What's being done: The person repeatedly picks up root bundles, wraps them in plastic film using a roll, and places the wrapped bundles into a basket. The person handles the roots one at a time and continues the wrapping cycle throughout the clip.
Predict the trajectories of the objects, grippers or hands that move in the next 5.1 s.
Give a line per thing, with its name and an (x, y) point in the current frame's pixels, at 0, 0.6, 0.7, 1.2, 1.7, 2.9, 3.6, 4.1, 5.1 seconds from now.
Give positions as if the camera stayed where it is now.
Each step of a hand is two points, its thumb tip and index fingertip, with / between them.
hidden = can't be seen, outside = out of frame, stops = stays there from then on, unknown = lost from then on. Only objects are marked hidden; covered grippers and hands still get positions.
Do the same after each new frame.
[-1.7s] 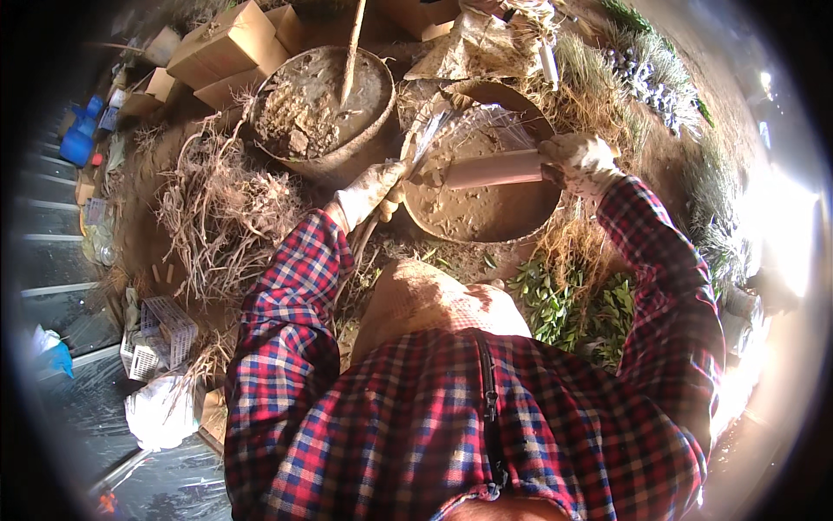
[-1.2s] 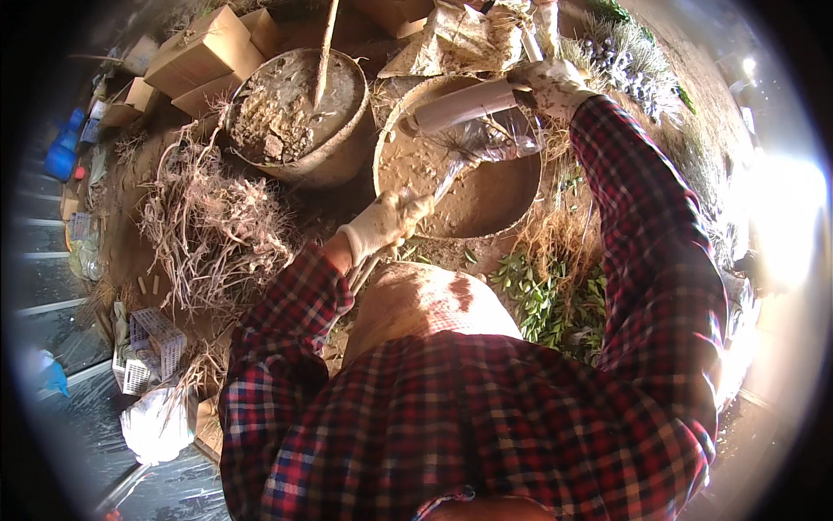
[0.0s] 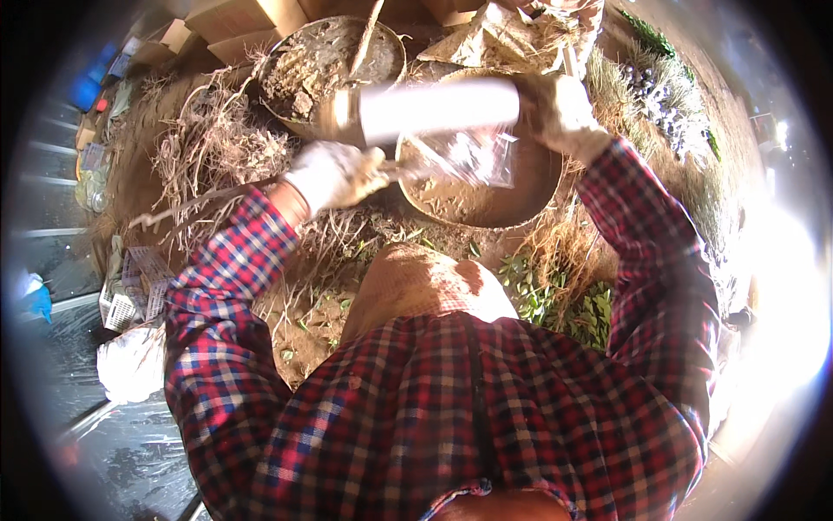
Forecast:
plastic film roll on a wooden handle: (436, 109) (439, 186) (440, 199) (417, 212) (446, 186) (408, 278) (536, 458) (530, 475) (383, 304)
bundle of bare-root saplings: (419, 168) (403, 140) (398, 119) (400, 116) (431, 168) (487, 317) (527, 419) hidden hidden
left hand: (382, 178)/(377, 155) (369, 174)/(365, 149) (361, 157)/(355, 135) (349, 139)/(355, 122) (384, 199)/(395, 179) (402, 314)/(419, 297) (523, 407)/(538, 410) (532, 424)/(544, 428) (324, 341)/(321, 336)
right hand: (520, 121)/(513, 118) (536, 144)/(541, 142) (516, 172)/(517, 166) (499, 176)/(497, 166) (477, 197)/(481, 192) (396, 344)/(377, 354) (508, 472)/(512, 450) (495, 489)/(496, 471) (388, 326)/(383, 330)

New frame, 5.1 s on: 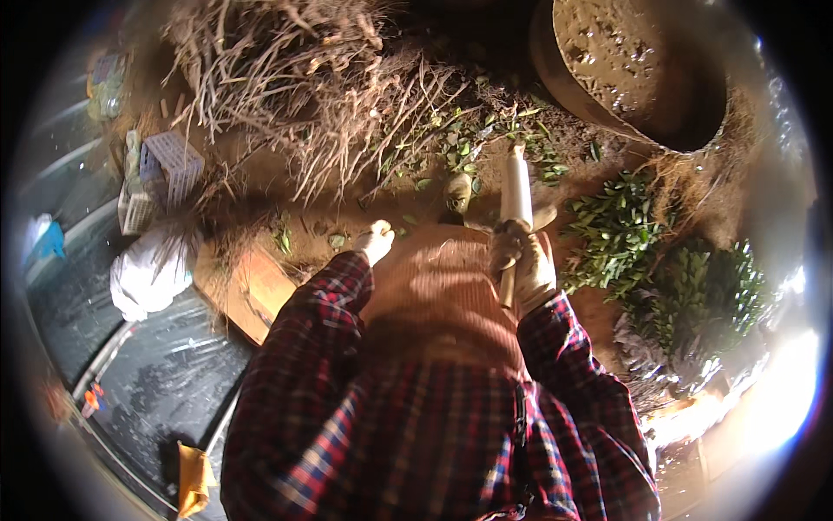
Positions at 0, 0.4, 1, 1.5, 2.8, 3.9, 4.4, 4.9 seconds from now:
plastic film roll on a wooden handle: (515, 190) (481, 186) (485, 173) (493, 163) (449, 162) (497, 169) stops
bundle of bare-root saplings: hidden (404, 101) (417, 103) (431, 155) (435, 140) (452, 148) (423, 133) (467, 140)
left hand: (391, 233)/(386, 226) (402, 133)/(379, 118) (412, 134)/(392, 126) (422, 188)/(405, 181) (418, 148)/(428, 149) (456, 169)/(442, 162) (417, 154)/(414, 156) (442, 162)/(441, 153)
right hand: (518, 222)/(510, 228) (477, 210)/(480, 214) (478, 191)/(475, 194) (481, 182)/(482, 184) (457, 197)/(444, 197) (476, 189)/(468, 187) (479, 179)/(472, 173) (479, 179)/(470, 177)

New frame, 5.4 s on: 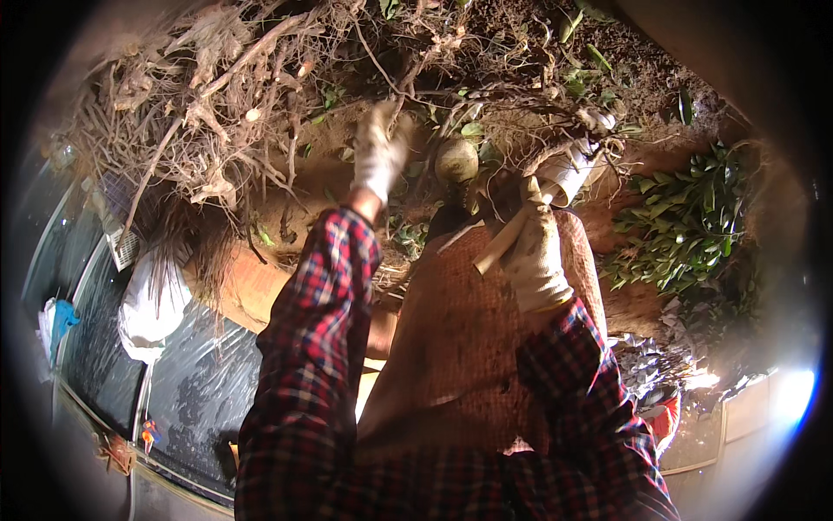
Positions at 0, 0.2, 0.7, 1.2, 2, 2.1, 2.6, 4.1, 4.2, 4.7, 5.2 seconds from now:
plastic film roll on a wooden handle: (568, 172) (567, 171) (550, 166) (529, 148) (447, 101) (478, 79) (544, 231) (690, 262) (693, 263) (674, 251) (741, 275)
bundle of bare-root saplings: (536, 159) (537, 157) (473, 146) (453, 169) (347, 214) (280, 250) (277, 288) hidden hidden hidden hidden
left hand: (407, 118)/(395, 110) (412, 91)/(392, 86) (429, 191)/(412, 170) (452, 228)/(436, 193) (302, 274)/(319, 268) (278, 307)/(285, 284) (261, 344)/(257, 334) unknown
right hand: (533, 201)/(508, 188) (529, 202)/(512, 190) (501, 194)/(491, 189) (485, 197)/(478, 190) (465, 171)/(476, 167) (478, 136)/(490, 135) (545, 295)/(532, 299) (675, 292)/(663, 308) (677, 295)/(665, 310) (656, 275)/(646, 284) (722, 298)/(705, 304)

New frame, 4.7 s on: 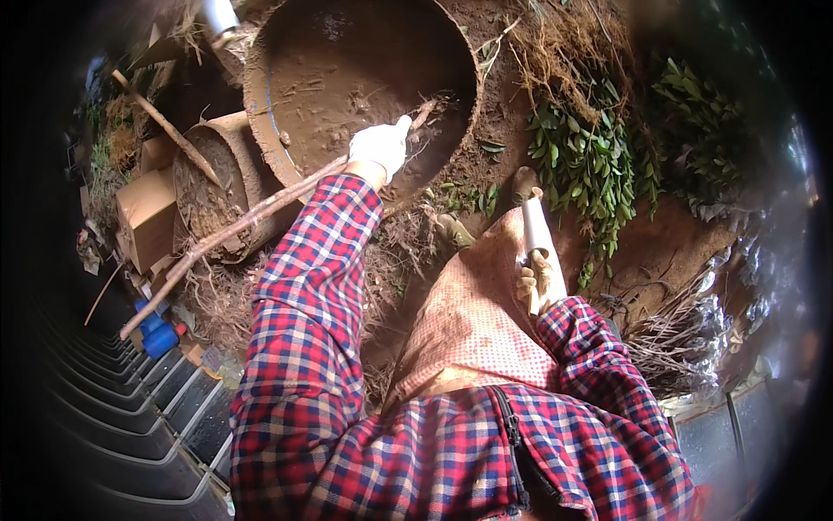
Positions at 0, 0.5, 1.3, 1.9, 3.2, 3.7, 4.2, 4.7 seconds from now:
plastic film roll on a wooden handle: (536, 229) (551, 199) (382, 84) (339, 114) (339, 42) (379, 142) (309, 74) (317, 161)
bundle of bare-root saplings: (391, 141) (371, 144) (340, 168) (331, 182) (348, 160) (299, 172) (319, 167) (287, 203)
left hand: (398, 140)/(403, 122) (375, 172)/(355, 149) (342, 190)/(350, 197) (318, 187)/(345, 181) (346, 188)/(344, 171) (292, 198)/(280, 177) (308, 193)/(298, 165) (290, 205)/(281, 180)
right hand: (536, 251)/(532, 261) (549, 227)/(544, 242) (417, 160)/(413, 156) (376, 160)/(378, 128) (400, 39)/(405, 26) (426, 101)/(423, 94) (354, 48)/(358, 37) (345, 113)/(326, 106)

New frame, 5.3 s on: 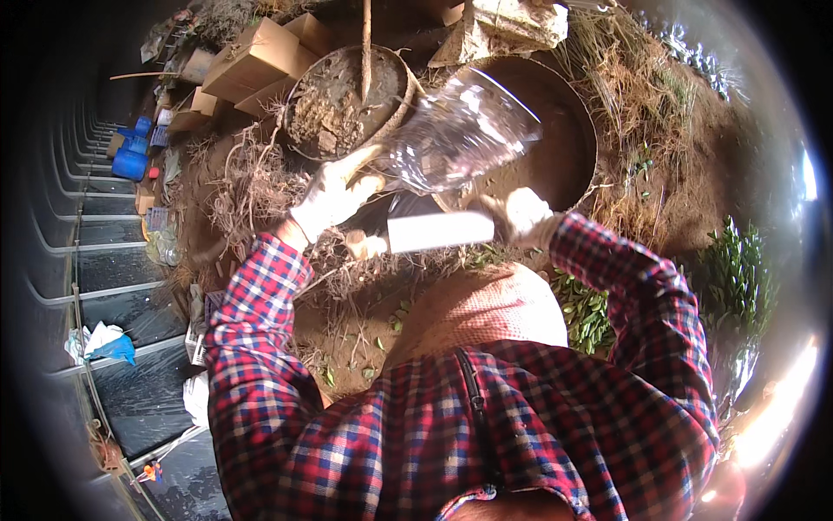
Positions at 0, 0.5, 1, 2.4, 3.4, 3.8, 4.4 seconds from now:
plastic film roll on a wooden handle: (440, 232) (446, 120) (402, 217) (373, 217) (263, 279) (635, 441) (641, 486)
bundle of bare-root saplings: (410, 159) (410, 240) (353, 171) (369, 161) (529, 287) (512, 322) hidden
left hand: (374, 182)/(376, 150) (390, 268)/(393, 235) (337, 211)/(328, 171) (337, 217)/(343, 204) (423, 274)/(435, 261) (503, 322)/(515, 313) (660, 486)/(666, 486)
right hand: (491, 222)/(483, 202) (488, 144)/(481, 123) (479, 171)/(454, 166) (427, 224)/(418, 187) (374, 334)/(379, 319) (599, 465)/(594, 450) (588, 513)/(595, 498)

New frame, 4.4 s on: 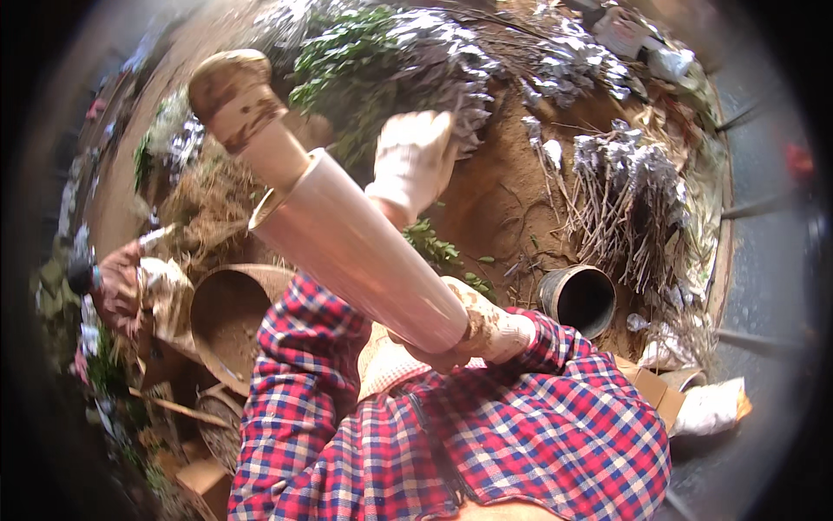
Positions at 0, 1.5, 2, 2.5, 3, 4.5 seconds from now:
plastic film roll on a wooden handle: (358, 254) (361, 384) (356, 372) stops
bundle of bare-root saplings: hidden (371, 396) (368, 405) (381, 384) (366, 383) (356, 411)
left hand: (450, 146)/(442, 138) (387, 403)/(386, 413) (385, 411)/(382, 412) (378, 409)/(375, 404) (360, 395)/(364, 396) (363, 429)/(356, 431)
right hand: (419, 328)/(399, 321) (378, 399)/(379, 397) (370, 386)/(376, 387) (368, 380)/(370, 381) (357, 382)/(361, 382) (372, 395)/(374, 393)

